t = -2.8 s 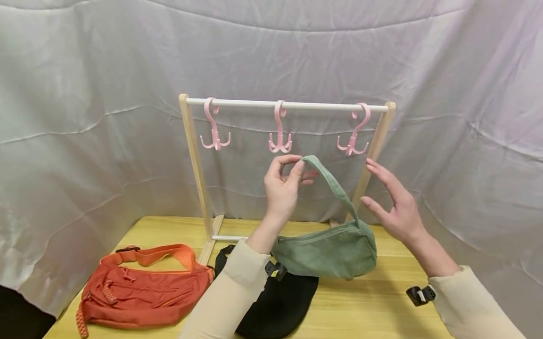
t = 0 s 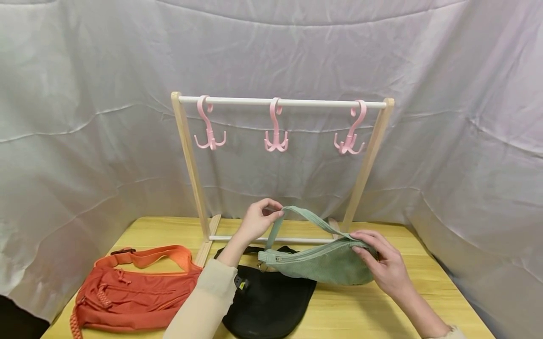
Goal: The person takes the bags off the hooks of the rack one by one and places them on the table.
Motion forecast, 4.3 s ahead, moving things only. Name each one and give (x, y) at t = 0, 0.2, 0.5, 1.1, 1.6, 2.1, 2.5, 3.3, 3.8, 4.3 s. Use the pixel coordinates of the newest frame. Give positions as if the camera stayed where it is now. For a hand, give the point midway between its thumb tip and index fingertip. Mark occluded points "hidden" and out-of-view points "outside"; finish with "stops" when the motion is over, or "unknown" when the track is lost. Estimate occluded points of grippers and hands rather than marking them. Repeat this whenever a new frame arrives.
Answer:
green shoulder bag: (322, 262) (323, 261) (323, 260) (326, 256) (329, 255) (327, 256) (329, 259) (352, 267) (367, 275) (381, 283)
left hand: (285, 211) (283, 215) (280, 215) (272, 220) (276, 228) (275, 228) (282, 229) (307, 234) (323, 241) (339, 247)
right hand: (354, 242) (355, 240) (357, 238) (365, 232) (369, 231) (370, 231) (374, 231) (396, 235) (409, 240) (421, 246)

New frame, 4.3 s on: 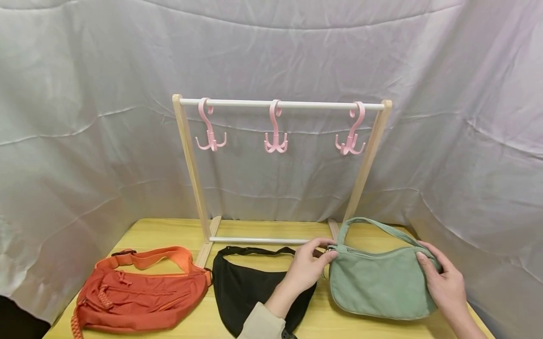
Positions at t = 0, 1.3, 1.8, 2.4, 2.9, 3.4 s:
green shoulder bag: (381, 282) (405, 290) stops
left hand: (339, 248) (362, 256) (359, 258) (358, 260) (356, 261) (354, 255)
right hand: (421, 246) (432, 250) (428, 253) stops

